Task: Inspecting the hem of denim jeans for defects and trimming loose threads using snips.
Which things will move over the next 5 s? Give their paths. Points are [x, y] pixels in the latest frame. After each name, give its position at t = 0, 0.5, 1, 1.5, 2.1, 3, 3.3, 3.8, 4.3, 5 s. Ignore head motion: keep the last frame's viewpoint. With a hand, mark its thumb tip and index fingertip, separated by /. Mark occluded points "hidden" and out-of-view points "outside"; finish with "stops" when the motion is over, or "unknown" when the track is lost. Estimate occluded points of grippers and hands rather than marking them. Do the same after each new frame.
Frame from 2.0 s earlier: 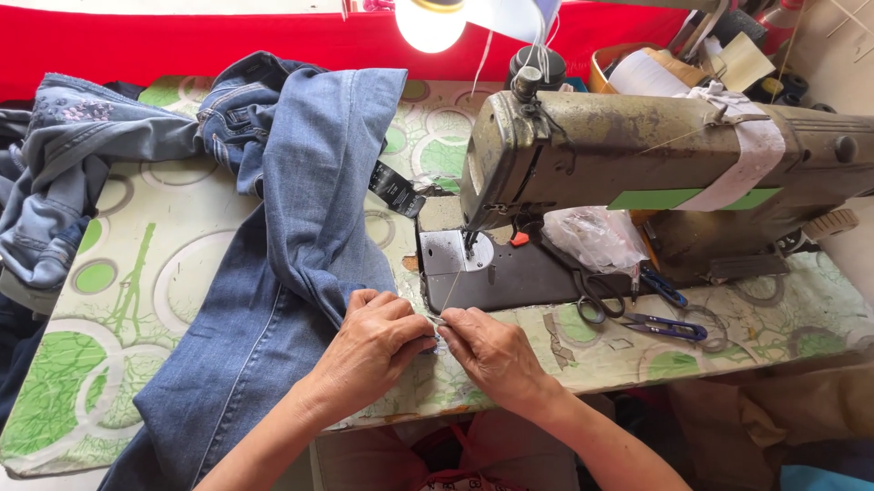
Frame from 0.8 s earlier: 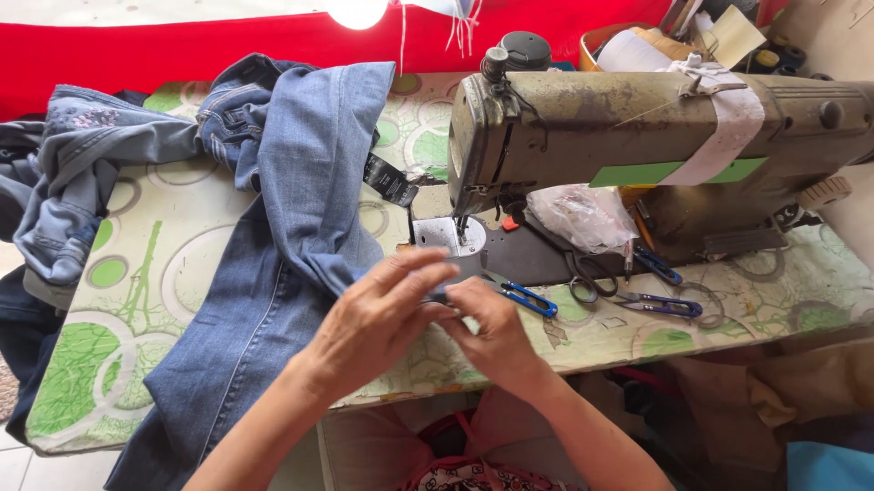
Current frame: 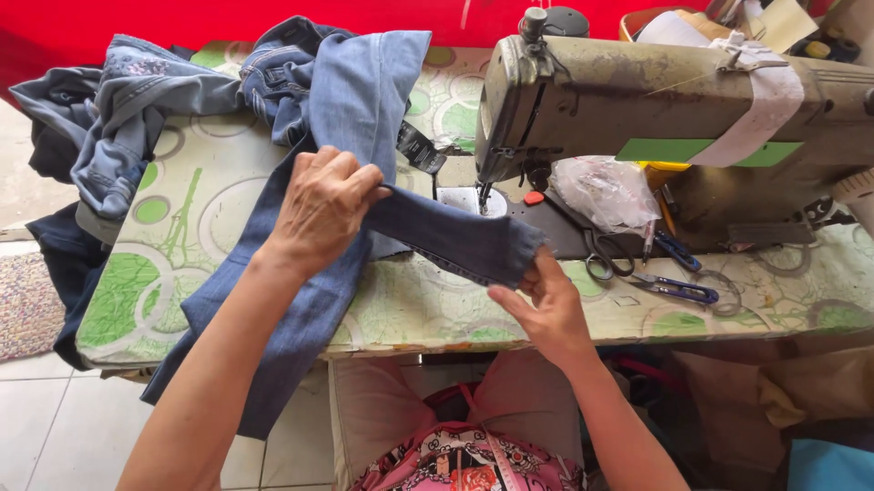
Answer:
dark blue denim jeans: [335, 143] [336, 167] [352, 157] [340, 184] [329, 197] [344, 204] [349, 203] stops
left hand: [389, 191]/[373, 190] [381, 204]/[382, 183] [376, 204]/[393, 198] [333, 114]/[318, 114] [417, 180]/[416, 141] [491, 368]/[470, 333] [470, 341]/[472, 341] [502, 350]/[495, 336] [488, 345]/[488, 333] [478, 321]/[486, 307]
right hand: [506, 284]/[514, 253] [544, 305]/[547, 280] [520, 332]/[534, 352] [487, 327]/[488, 292] [504, 359]/[513, 311] [489, 330]/[476, 295] [503, 346]/[492, 313] [515, 351]/[505, 327] [516, 338]/[511, 319] [506, 315]/[496, 306]

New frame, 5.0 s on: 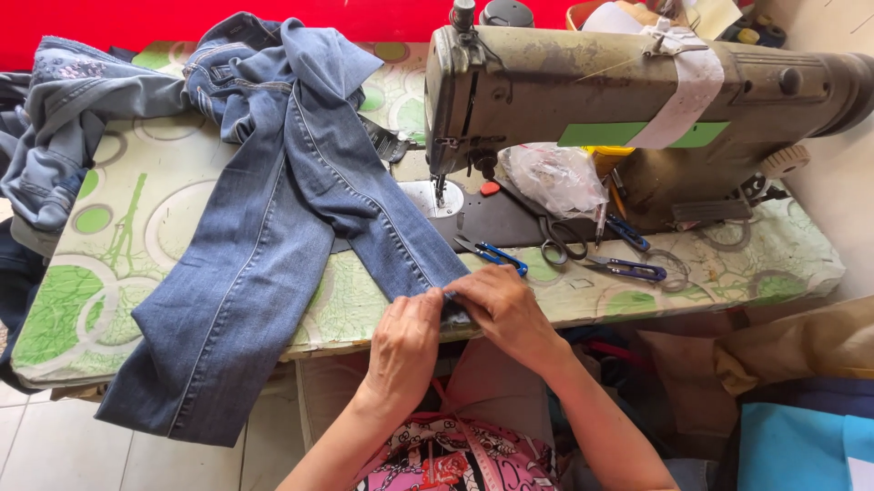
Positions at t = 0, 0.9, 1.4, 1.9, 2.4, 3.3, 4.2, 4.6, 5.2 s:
pink measuring tape: [478, 450] [478, 450] [478, 450] [487, 481] [512, 387] [468, 421] [419, 474] [400, 420] [373, 243]
left hand: [430, 305]/[438, 291] [461, 337]/[449, 303] [460, 337]/[449, 300] [462, 344]/[451, 308] [459, 344]/[450, 309] [466, 359]/[450, 310] [447, 334]/[446, 308] [446, 335]/[443, 304] [441, 318]/[436, 292]
right hand: [459, 298]/[448, 289] [476, 292]/[475, 276] [509, 435]/[528, 437] [444, 402]/[434, 389] [563, 429]/[560, 411] [498, 393]/[486, 392] [468, 358]/[465, 338] [459, 357]/[456, 349] [450, 291]/[448, 284]

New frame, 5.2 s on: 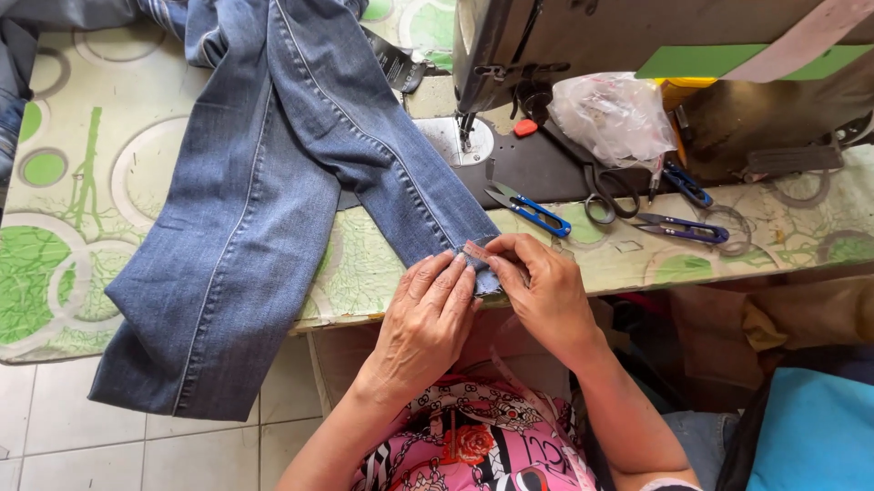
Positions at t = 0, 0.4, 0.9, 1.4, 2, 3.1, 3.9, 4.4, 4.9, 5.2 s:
dark blue denim jeans: [289, 157] [290, 146] [293, 146] [296, 148] [290, 133] [290, 142] [293, 143] [294, 139] [300, 130] [301, 127]
pink measuring tape: [500, 341] [506, 341] [467, 249] [466, 250] [474, 264] [470, 226] [469, 321] [461, 234] [462, 233] [483, 267]
left hand: [483, 297]/[476, 267] [476, 291]/[471, 265] [463, 283]/[467, 261] [467, 282]/[469, 255] [464, 244]/[451, 247] [465, 269]/[464, 241] [448, 272]/[462, 244] [461, 271]/[462, 233] [459, 274]/[465, 233] [456, 269]/[465, 240]
right hand: [490, 261]/[487, 252] [506, 256]/[505, 239] [489, 266]/[478, 251] [488, 273]/[474, 255] [493, 272]/[485, 259] [485, 237]/[480, 230] [464, 245]/[457, 230] [483, 263]/[468, 245] [484, 267]/[468, 248] [496, 253]/[481, 233]

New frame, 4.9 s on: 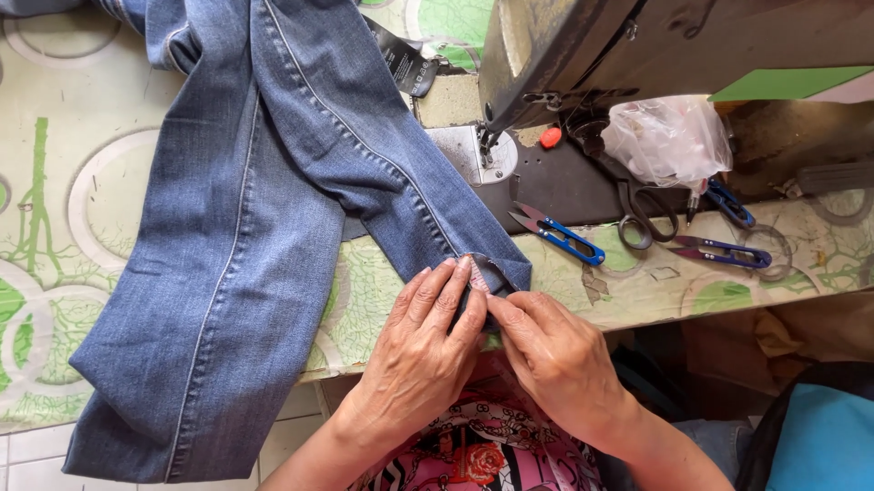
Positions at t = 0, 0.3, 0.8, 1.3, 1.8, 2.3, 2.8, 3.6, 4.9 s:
pink measuring tape: [478, 278] [504, 319] [500, 308] [500, 307] [503, 308] [502, 308] [503, 306] stops
red tailor's chalk: [550, 136] [550, 136] [550, 136] [550, 136] [550, 136] [550, 136] [553, 143] [561, 160] [498, 274]
right hand: [504, 320]/[487, 299] [517, 303]/[501, 280] [514, 288]/[503, 269] [529, 294]/[500, 280] [530, 297]/[500, 281] [547, 260]/[543, 238] [577, 146]/[608, 126] [575, 162]/[564, 168] [511, 266]/[500, 270]

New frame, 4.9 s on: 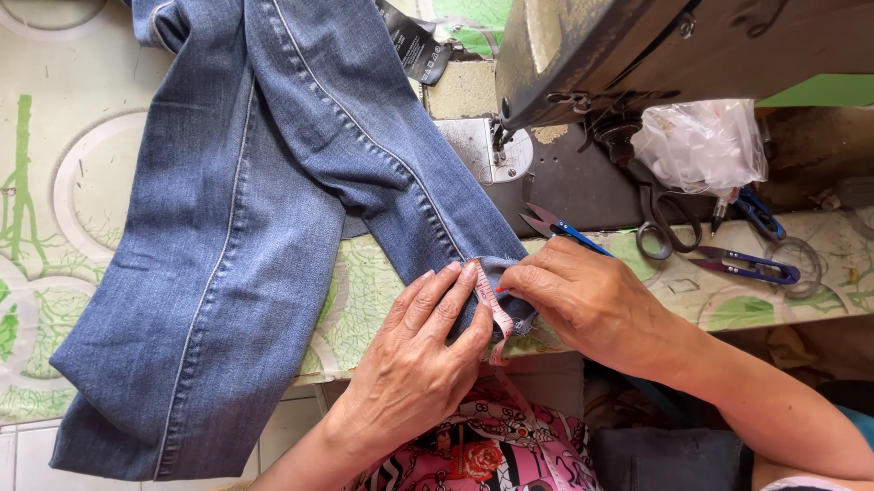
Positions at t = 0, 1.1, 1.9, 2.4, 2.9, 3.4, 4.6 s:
dark blue denim jeans: [281, 155] [281, 157] [277, 173] [270, 183] [283, 189] stops
pink measuring tape: [503, 321] [499, 334] [509, 336] [539, 395] [533, 342] [550, 420] [547, 430]
red tailor's chalk: [503, 293] hidden [572, 168] stops
left hand: [474, 342]/[490, 303] [481, 346]/[491, 296] [491, 343]/[494, 309] [503, 354]/[492, 301] [510, 370]/[517, 371] [516, 363]/[531, 354] [509, 369]/[522, 361]
right hand: [518, 285]/[505, 288] [504, 292]/[496, 287] [551, 266]/[551, 246] [566, 332]/[553, 325] [563, 356]/[544, 335] [577, 323]/[571, 324] [577, 351]/[559, 343]

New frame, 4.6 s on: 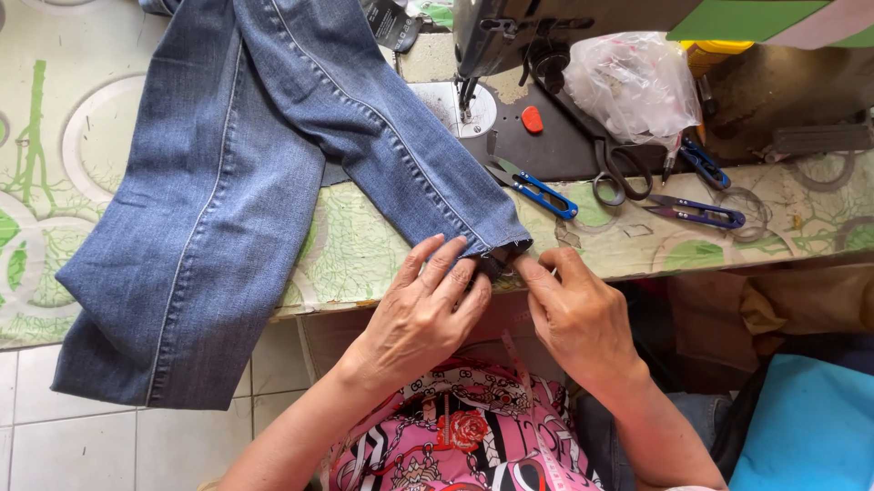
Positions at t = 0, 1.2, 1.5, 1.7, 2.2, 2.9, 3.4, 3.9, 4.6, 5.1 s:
pink measuring tape: [512, 348] [500, 276] [499, 274] [499, 273] [498, 273] [503, 284] stops
red tailor's chalk: [533, 119] [533, 119] [533, 119] [533, 119] [533, 119] [530, 115] [542, 118] [550, 104] [521, 271] hidden
left hand: [475, 288]/[485, 279] [472, 285]/[484, 276] [477, 287]/[485, 277] [476, 288]/[487, 274] [476, 289]/[489, 274] [473, 297]/[489, 286] [473, 303]/[486, 295] stops
right hand: [539, 277]/[522, 268] [525, 306]/[510, 280] [527, 305]/[509, 278] [525, 302]/[506, 274] [521, 302]/[507, 277] [554, 151]/[530, 120] [540, 131]/[535, 115] [555, 112]/[581, 106] [528, 265]/[524, 259] [503, 247]/[489, 232]

